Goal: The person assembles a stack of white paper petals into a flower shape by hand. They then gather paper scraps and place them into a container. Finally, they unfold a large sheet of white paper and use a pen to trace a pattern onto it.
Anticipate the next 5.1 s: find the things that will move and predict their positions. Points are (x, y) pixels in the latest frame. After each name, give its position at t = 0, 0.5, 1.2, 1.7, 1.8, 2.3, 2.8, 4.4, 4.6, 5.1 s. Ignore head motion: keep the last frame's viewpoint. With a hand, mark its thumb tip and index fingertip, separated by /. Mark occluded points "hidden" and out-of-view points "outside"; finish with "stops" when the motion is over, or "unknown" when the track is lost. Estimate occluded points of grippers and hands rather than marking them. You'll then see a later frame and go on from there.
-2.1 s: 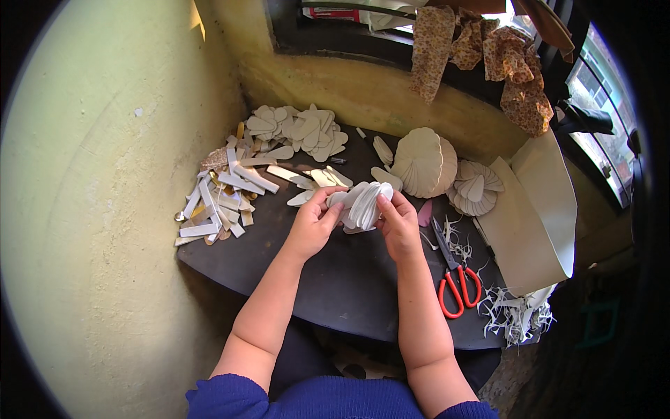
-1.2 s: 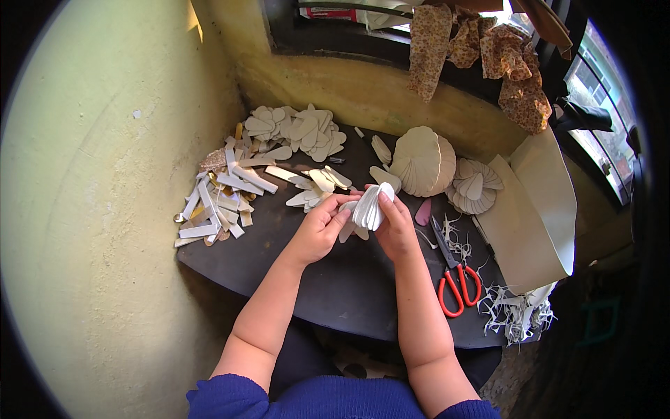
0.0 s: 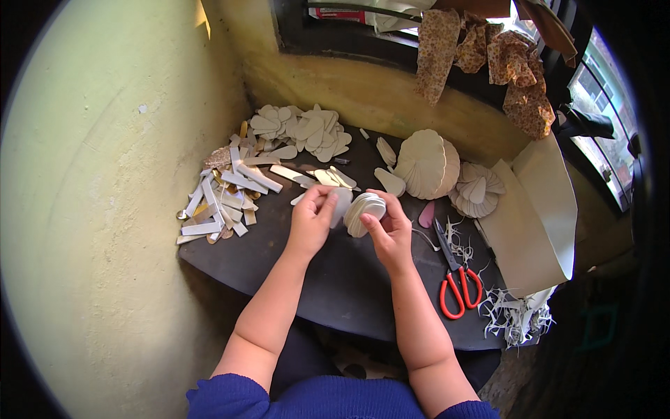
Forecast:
thick stack of white paper petals: (364, 213) (358, 216) (353, 217) (350, 221) (348, 222) (345, 225) (342, 221) (354, 218) (361, 212) (372, 212)
left hand: (335, 194)/(338, 191) (345, 201)/(352, 195) (338, 199)/(347, 200) (340, 202)/(346, 206) (339, 204)/(343, 209) (338, 204)/(339, 211) (332, 197)/(338, 203) (342, 197)/(349, 200) (353, 207)/(359, 198) (361, 211)/(367, 196)
right hand: (362, 215)/(368, 193) (361, 213)/(361, 193) (346, 225)/(357, 202) (345, 230)/(353, 207) (344, 232)/(352, 208) (342, 238)/(349, 213) (337, 240)/(346, 215) (353, 215)/(357, 194) (361, 208)/(364, 191) (383, 202)/(380, 188)

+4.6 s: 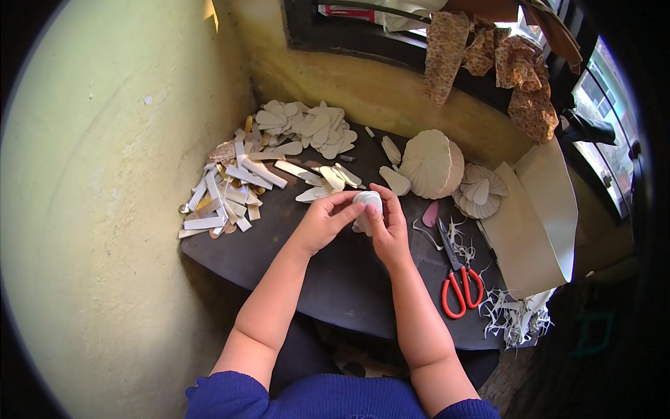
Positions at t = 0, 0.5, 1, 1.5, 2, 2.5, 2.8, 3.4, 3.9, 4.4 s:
thick stack of white paper petals: (366, 209) (377, 209) (359, 210) (351, 208) (360, 207) (359, 207) (358, 207) (352, 203) (347, 201) (315, 188)
left hand: (359, 204)/(365, 196) (367, 208)/(372, 194) (355, 195)/(367, 192) (349, 191)/(362, 193) (350, 191)/(364, 189) (348, 191)/(364, 187) (348, 191)/(364, 189) (360, 196)/(359, 188) (360, 199)/(355, 190) (334, 185)/(326, 177)
right hand: (367, 206)/(370, 189) (390, 201)/(385, 187) (365, 207)/(372, 188) (381, 203)/(379, 184) (380, 202)/(379, 186) (374, 204)/(371, 197) (371, 205)/(369, 198) (361, 211)/(363, 195) (359, 214)/(358, 198) (388, 201)/(391, 193)

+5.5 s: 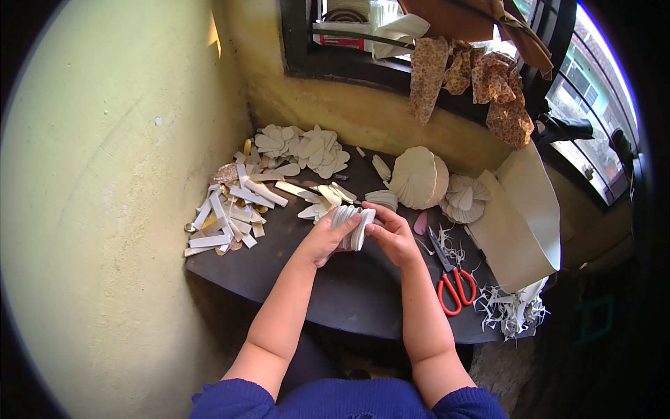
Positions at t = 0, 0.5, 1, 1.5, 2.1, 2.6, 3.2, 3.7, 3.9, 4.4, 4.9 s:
thick stack of white paper petals: (353, 226) (350, 222) (352, 221) (353, 218) (352, 225) (353, 225) (335, 218) (337, 208) stops
small stack of white paper petals: (381, 200) (381, 200) (381, 200) (381, 200) (381, 200) (381, 200) (381, 200) (381, 200) (378, 198) (365, 176) (359, 145)
left hand: (359, 216)/(357, 212) (357, 216)/(351, 207) (356, 219)/(348, 210) (360, 215)/(356, 208) (357, 224)/(356, 214) (351, 214)/(353, 212) (339, 206)/(339, 203) (333, 197)/(335, 195) (330, 197)/(331, 197) (332, 199)/(333, 199) (334, 202)/(333, 202)
right hand: (368, 226)/(363, 205) (369, 222)/(364, 204) (366, 220)/(364, 205) (365, 223)/(366, 204) (358, 230)/(356, 209) (360, 225)/(360, 215) (367, 216)/(371, 211) (364, 215)/(371, 203) (369, 210)/(383, 198) (356, 192)/(372, 181) (353, 160)/(368, 144)

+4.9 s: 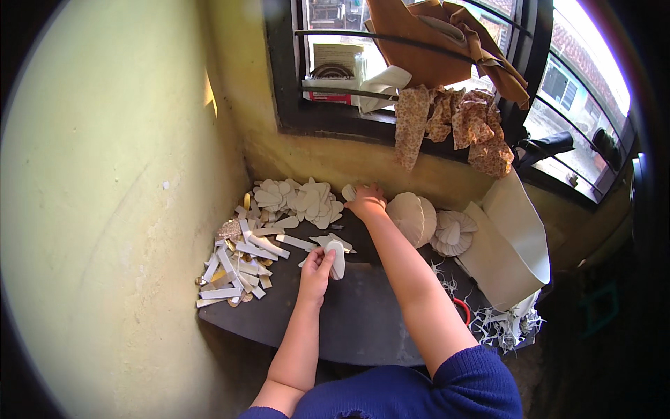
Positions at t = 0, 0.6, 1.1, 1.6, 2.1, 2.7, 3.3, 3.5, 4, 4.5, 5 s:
thick stack of white paper petals: (335, 259) (330, 252) (363, 221) (369, 222) (376, 223) stops
bunch of loose white paper petals: (331, 243) (331, 243) (331, 243) (323, 249) (318, 246) (314, 228) (315, 240) (333, 264) (308, 203) stops
left hand: (332, 251)/(331, 251) (322, 249)/(319, 247) (293, 253)/(287, 249) (321, 269)/(304, 261) (317, 260)/(306, 253) (294, 249)/(282, 245) (307, 251)/(296, 244) (290, 252)/(283, 246) (281, 254)/(277, 251) (290, 254)/(283, 249) (292, 249)/(290, 248)
right hand: (346, 207)/(359, 190) (332, 262)/(329, 243) (362, 228)/(373, 219) (329, 240)/(330, 234) (335, 238)/(338, 227) (343, 226)/(339, 222) (330, 235)/(329, 226) (337, 250)/(333, 235) (341, 246)/(344, 232) (338, 260)/(336, 247) (332, 233)/(332, 231)

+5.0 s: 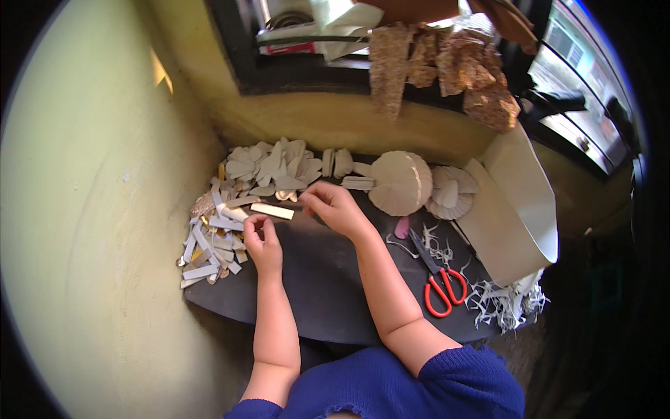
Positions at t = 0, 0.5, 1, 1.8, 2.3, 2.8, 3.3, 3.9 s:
red-handled scissors: (435, 271) (434, 272) (430, 271) (439, 273) (415, 288) (417, 282) (423, 277) (412, 268)
left hand: (266, 220)/(264, 219) (315, 238)/(316, 235) (415, 287)/(410, 283) (418, 287)/(410, 279) (412, 299)/(395, 296) (411, 301)/(398, 289) (416, 292)/(405, 276) (400, 270)/(405, 257)
right hand: (304, 200)/(307, 197) (428, 274)/(438, 253) (430, 294)/(446, 272) (437, 301)/(449, 290) (424, 315)/(434, 297) (424, 311)/(434, 293) (425, 304)/(440, 282) (407, 288)/(420, 260)

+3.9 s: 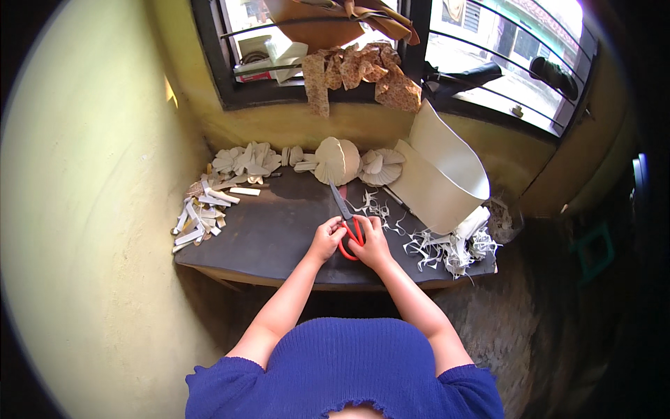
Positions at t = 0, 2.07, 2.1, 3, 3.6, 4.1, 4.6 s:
red-handled scissors: (348, 219) (236, 226) stops
tangle of white paper scraps: (452, 248) (452, 248) (452, 248) (452, 248) (439, 247) (437, 255) (437, 255)
left hand: (344, 229)/(348, 219) (382, 253)/(380, 234) (383, 253)/(382, 234) (410, 263)/(405, 237) stops
right hand: (351, 242)/(357, 217) (409, 243)/(410, 236) (411, 243)/(413, 236) (451, 196)/(471, 180) (435, 231)/(446, 213) (473, 237)/(488, 225) (483, 256)/(497, 246)

